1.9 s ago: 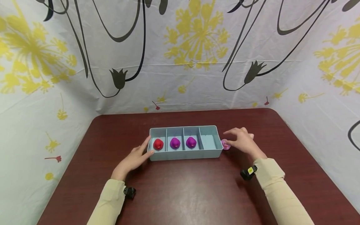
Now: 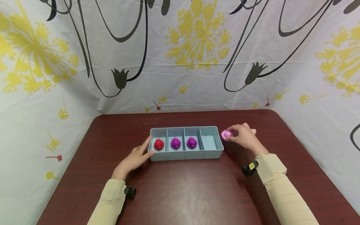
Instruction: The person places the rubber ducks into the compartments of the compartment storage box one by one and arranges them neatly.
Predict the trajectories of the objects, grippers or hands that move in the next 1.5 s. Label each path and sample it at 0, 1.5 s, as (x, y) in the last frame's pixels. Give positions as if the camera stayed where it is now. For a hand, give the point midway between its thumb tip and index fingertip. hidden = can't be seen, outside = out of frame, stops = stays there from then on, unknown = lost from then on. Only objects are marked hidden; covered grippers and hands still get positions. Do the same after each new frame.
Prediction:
light pink rubber duck: (227, 135) (208, 138)
right hand: (230, 135) (211, 139)

